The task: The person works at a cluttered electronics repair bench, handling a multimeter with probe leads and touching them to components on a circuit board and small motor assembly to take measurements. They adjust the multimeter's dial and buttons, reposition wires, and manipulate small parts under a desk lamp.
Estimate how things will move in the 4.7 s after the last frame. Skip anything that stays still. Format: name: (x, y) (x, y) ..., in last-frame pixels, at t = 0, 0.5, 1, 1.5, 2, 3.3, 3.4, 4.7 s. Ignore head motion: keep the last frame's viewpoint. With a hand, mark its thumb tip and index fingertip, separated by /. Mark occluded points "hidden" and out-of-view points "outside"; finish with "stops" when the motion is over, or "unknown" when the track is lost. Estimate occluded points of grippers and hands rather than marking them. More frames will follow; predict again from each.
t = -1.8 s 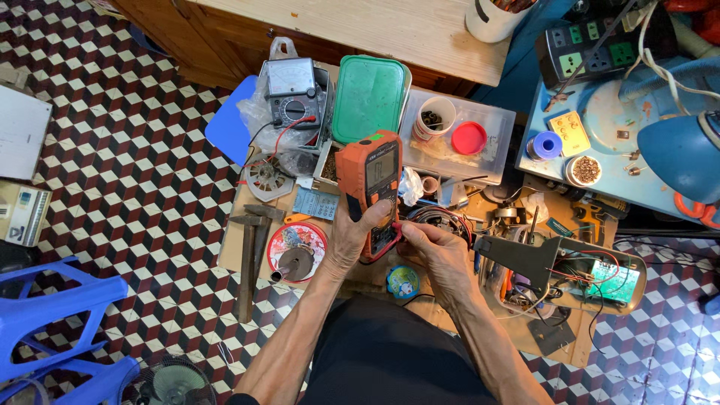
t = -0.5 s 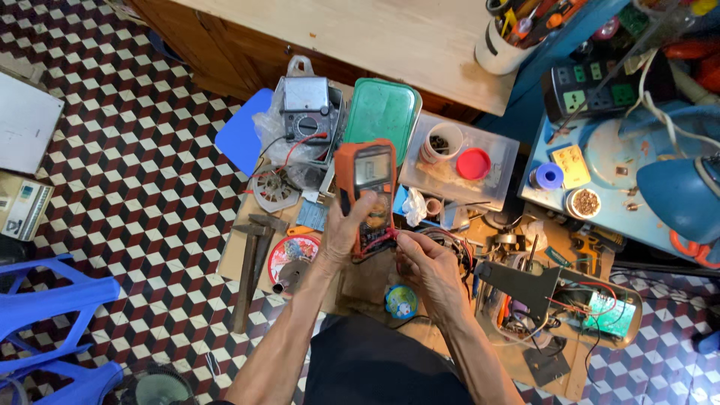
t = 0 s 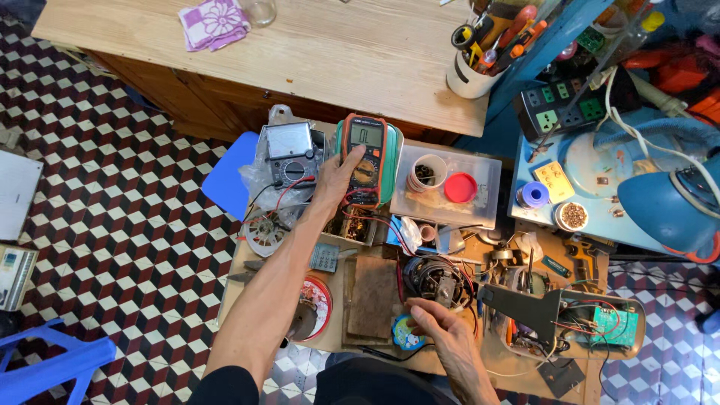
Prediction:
red test probe with lead: hidden hidden (423, 325) (472, 329) (453, 368) (374, 301) (373, 296) (354, 285)
black test probe with lead: (380, 353) (380, 353) (380, 353) (380, 353) (439, 354) (392, 270) (398, 273) (381, 270)
left hand: (363, 145)/(366, 154) (345, 162)/(332, 160) (400, 296)/(398, 286) (458, 385)/(456, 395) (418, 335)/(436, 334) (375, 266)/(384, 251) (375, 268)/(383, 256) (366, 269)/(372, 265)
right hand: (419, 309)/(410, 303) (394, 382)/(388, 346) unknown

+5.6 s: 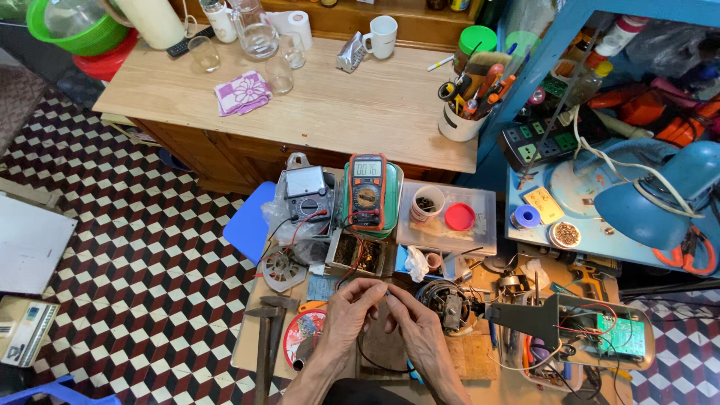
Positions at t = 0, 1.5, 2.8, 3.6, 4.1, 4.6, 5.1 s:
red test probe with lead: (377, 304) (458, 360) (423, 321) (414, 267) (391, 220) (384, 217) (381, 218)
black test probe with lead: (391, 297) (447, 341) (382, 283) (371, 272) (361, 252) (357, 238) (367, 239)
left hand: (381, 287)/(386, 290) (446, 333)/(448, 332) (361, 259)/(365, 262) (349, 254)/(351, 256) (344, 232)/(347, 236) (344, 216)/(344, 221) (356, 215)/(355, 222)
right hand: (393, 300)/(385, 287) (461, 361)/(444, 334) (435, 283)/(429, 275) (409, 243)/(403, 241) (388, 207)/(392, 216) (387, 211)/(388, 219) (383, 212)/(381, 223)

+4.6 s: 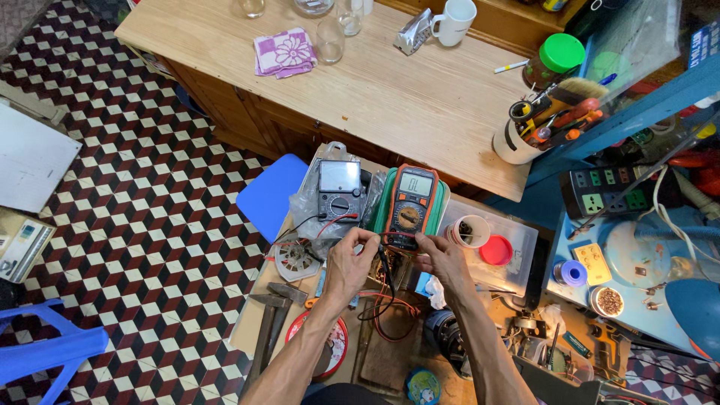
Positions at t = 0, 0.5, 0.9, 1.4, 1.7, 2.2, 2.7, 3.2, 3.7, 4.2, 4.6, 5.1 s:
red test probe with lead: (414, 239) (412, 240) (409, 242) (439, 282) (442, 297) (420, 298) (434, 266) (434, 283) (434, 282) (383, 296) (384, 298) (380, 301)
black test probe with lead: (385, 264) (394, 265) (390, 266) (387, 284) (391, 296) (400, 301) (393, 294) (396, 294) (395, 293) (400, 283) stops
left hand: (376, 238)/(373, 240) (388, 237)/(384, 241) (387, 235)/(383, 237) (376, 251)/(372, 252) (383, 266)/(380, 269) (391, 270)/(387, 272) (384, 266)/(384, 269) (388, 265)/(387, 269) (386, 263)/(385, 267) (393, 267)/(394, 271) (394, 268)/(396, 273) (387, 268)/(399, 273)
right hand: (420, 235)/(416, 240) (416, 236)/(409, 244) (415, 235)/(409, 242) (450, 265)/(449, 262) (450, 285)/(446, 280) (432, 289)/(427, 283) (444, 245)/(438, 244) (442, 270)/(435, 268) (441, 273)/(434, 270) (405, 290)/(392, 285) (406, 293)/(398, 285) (409, 295)/(401, 288)

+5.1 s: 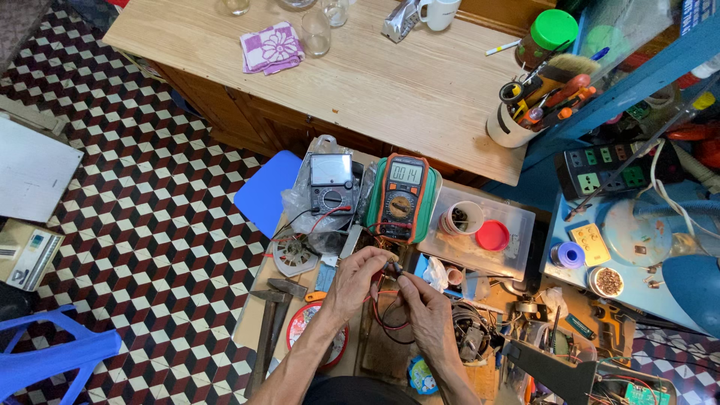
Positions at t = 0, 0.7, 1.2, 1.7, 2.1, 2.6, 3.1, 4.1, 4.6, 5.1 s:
orange digital multimeter: (402, 198) (402, 198) (402, 198) (402, 198) (402, 198) (402, 198) (402, 198) (402, 219) outside outside
red test probe with lead: (375, 289) (375, 290) (375, 290) (376, 290) (376, 290) (376, 289) (378, 305) (433, 244) outside outside
black test probe with lead: (397, 271) (397, 272) (397, 272) (397, 272) (397, 272) (396, 276) (401, 305) (444, 247) outside outside
left hand: (380, 256)/(393, 261) (381, 256)/(395, 261) (381, 256)/(396, 261) (381, 256)/(395, 261) (381, 255)/(395, 261) (383, 261)/(393, 265) (369, 268)/(372, 265) (391, 221)/(390, 222) (398, 377)/(436, 364) outside
right hand: (404, 282)/(396, 276) (405, 282)/(397, 276) (405, 283)/(397, 275) (406, 283)/(396, 278) (406, 282)/(397, 278) (403, 285)/(393, 279) (403, 292)/(398, 288) (424, 241)/(421, 251) outside/(442, 404) outside

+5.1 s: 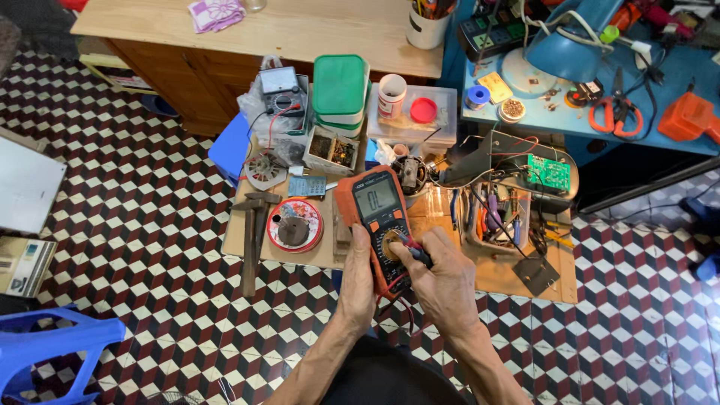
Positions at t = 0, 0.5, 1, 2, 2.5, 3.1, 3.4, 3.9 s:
orange digital multimeter: (382, 231) (404, 227) (424, 222) (402, 228) (403, 226) (402, 220) (404, 224) (397, 222)
red test probe with lead: (414, 244) (437, 242) (510, 285) (473, 273) (474, 268) (450, 268) (444, 289) (435, 284)
black test probe with lead: (420, 255) (441, 253) (516, 299) (484, 278) (482, 273) (458, 280) (449, 301) (437, 296)
left hand: (352, 232)/(392, 227) (374, 227)/(416, 224) (391, 209)/(430, 204) (407, 236)/(410, 228) (412, 236)/(413, 228) (413, 239)/(410, 225) (409, 240)/(408, 223) (394, 228)/(396, 213)
right hand: (395, 248)/(414, 253) (418, 243)/(436, 256) (489, 271)/(479, 273) (450, 266)/(447, 271) (448, 264)/(447, 269) (455, 277)/(444, 251) (467, 291)/(444, 258) (454, 290)/(430, 256)

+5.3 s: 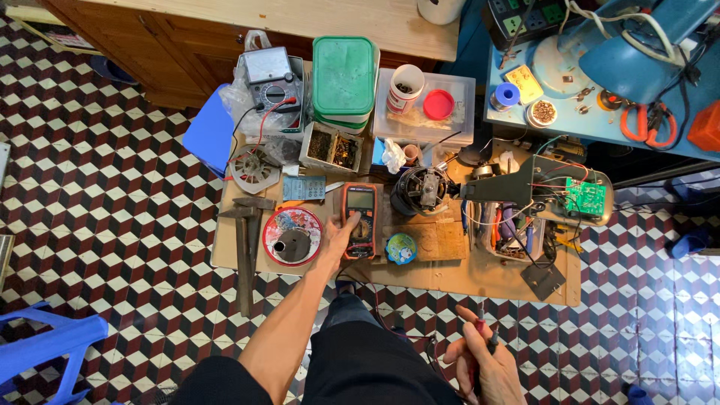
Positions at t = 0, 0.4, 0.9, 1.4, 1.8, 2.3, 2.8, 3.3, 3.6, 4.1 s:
red test probe with lead: (481, 327) (429, 295) (389, 277) (349, 278) (347, 280) (347, 280) (347, 280) (360, 290) (355, 286) (352, 286)
black test probe with lead: (493, 339) (452, 313) (405, 280) (367, 223) (364, 229) (368, 240) (372, 252) (377, 266) (369, 273) (362, 273)
left hand: (361, 209)/(352, 209) (360, 213)/(344, 206) (378, 258)/(390, 260) (337, 232)/(329, 227) (351, 231)/(341, 211) (351, 232)/(342, 212) (351, 233)/(341, 213) (349, 257)/(344, 239) (354, 268)/(352, 243) (348, 270)/(347, 245)
right hand: (471, 324)/(463, 315) (433, 300)/(422, 297) (390, 276)/(384, 284) (355, 224)/(364, 215) (359, 229)/(366, 223) (375, 238)/(360, 223) (372, 235)/(362, 222) (380, 259)/(370, 253) (368, 260)/(356, 250) (362, 263)/(352, 253)

